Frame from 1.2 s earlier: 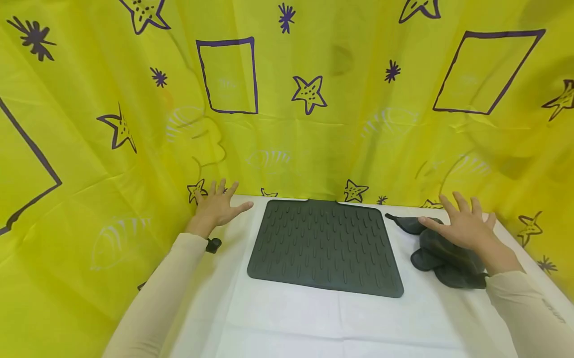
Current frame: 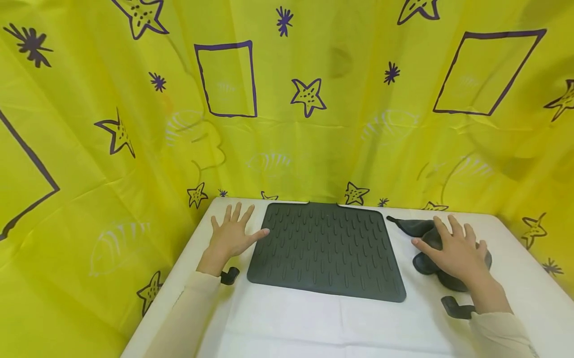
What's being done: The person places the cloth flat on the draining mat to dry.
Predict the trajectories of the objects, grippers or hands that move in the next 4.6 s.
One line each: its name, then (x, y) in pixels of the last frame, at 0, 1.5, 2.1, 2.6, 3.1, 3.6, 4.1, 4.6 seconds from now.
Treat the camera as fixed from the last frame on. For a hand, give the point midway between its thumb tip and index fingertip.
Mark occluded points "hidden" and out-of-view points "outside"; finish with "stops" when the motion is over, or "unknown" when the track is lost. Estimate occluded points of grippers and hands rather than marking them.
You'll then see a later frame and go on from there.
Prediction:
dark gray cloth: (441, 251) (446, 254) (436, 244) (422, 237) (402, 227) (371, 228) (358, 229) (345, 225)
right hand: (431, 227) (448, 245) (450, 228) (438, 217) (420, 208) (390, 210) (374, 212) (359, 206)

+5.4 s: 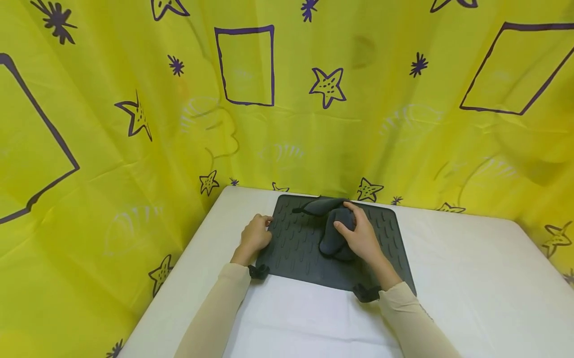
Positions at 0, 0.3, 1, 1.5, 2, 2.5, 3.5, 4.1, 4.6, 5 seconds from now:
left hand: (273, 226) (274, 226) (273, 226) (273, 225) (283, 227) (313, 246) (329, 254) (325, 253) (309, 235) (300, 232)
right hand: (344, 213) (342, 218) (338, 228) (338, 226) (366, 222) (371, 229) (365, 252) (376, 244) (393, 233) (400, 228)

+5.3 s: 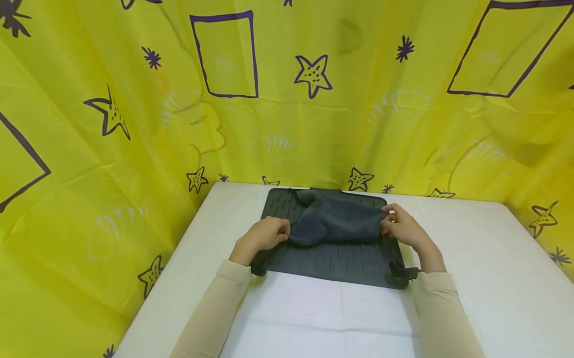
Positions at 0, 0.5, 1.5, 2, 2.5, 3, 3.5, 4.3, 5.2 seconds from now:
dark gray cloth: (337, 219) (334, 219) (332, 220) (334, 219) (333, 225) (333, 226) (332, 227) (331, 236) (329, 236)
left hand: (291, 238) (290, 236) (285, 235) (281, 224) (286, 232) (288, 233) (279, 235) (276, 249) (274, 246)
right hand: (388, 217) (383, 244) (377, 223) (383, 225) (380, 240) (383, 250) (386, 251) (389, 261) (391, 260)

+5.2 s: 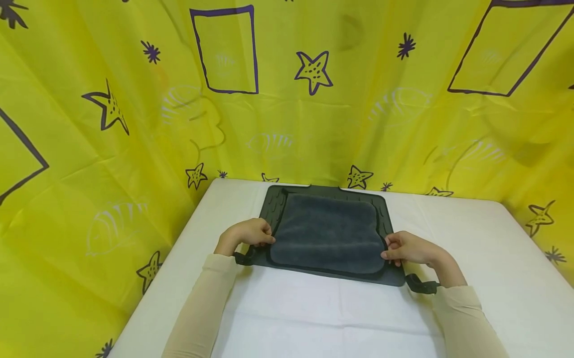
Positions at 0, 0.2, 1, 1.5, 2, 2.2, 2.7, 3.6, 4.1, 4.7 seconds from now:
left hand: (273, 243) (272, 246) (277, 230) (282, 224) (287, 205) (287, 201) (290, 201) (293, 205) (293, 204) (290, 196)
right hand: (389, 257) (389, 259) (386, 236) (385, 228) (381, 212) (379, 206) (376, 210) (378, 212) (376, 212) (378, 207)

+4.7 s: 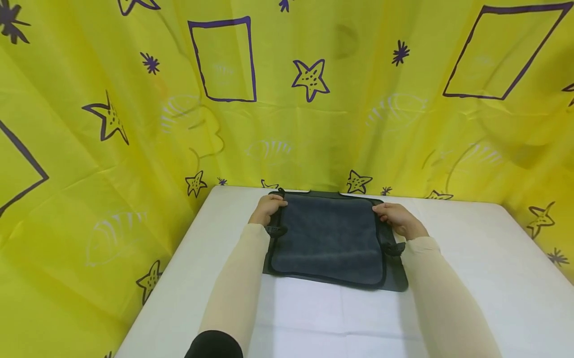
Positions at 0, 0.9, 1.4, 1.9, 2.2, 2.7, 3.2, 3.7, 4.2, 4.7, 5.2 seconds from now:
left hand: (290, 201) (288, 196) (287, 194) (287, 196) (286, 198) (285, 202) (284, 226) (284, 244) (276, 249) (278, 257) (278, 255)
right hand: (377, 211) (377, 205) (375, 207) (376, 208) (375, 210) (375, 211) (379, 235) (384, 262) (380, 253) (376, 252) (382, 261)

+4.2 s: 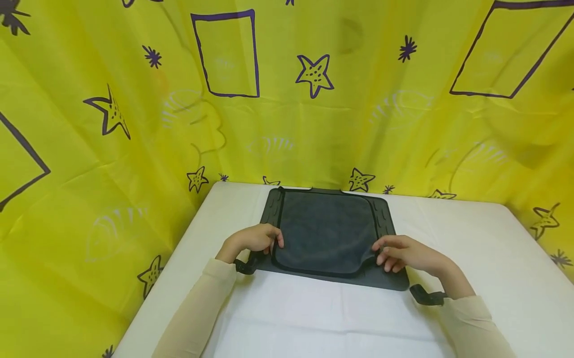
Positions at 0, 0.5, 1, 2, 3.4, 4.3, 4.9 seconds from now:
left hand: (278, 246) (279, 254) (279, 253) (281, 252) (299, 242) unknown
right hand: (382, 252) (379, 251) (384, 260) (391, 267) (368, 248) (370, 254) (370, 254)

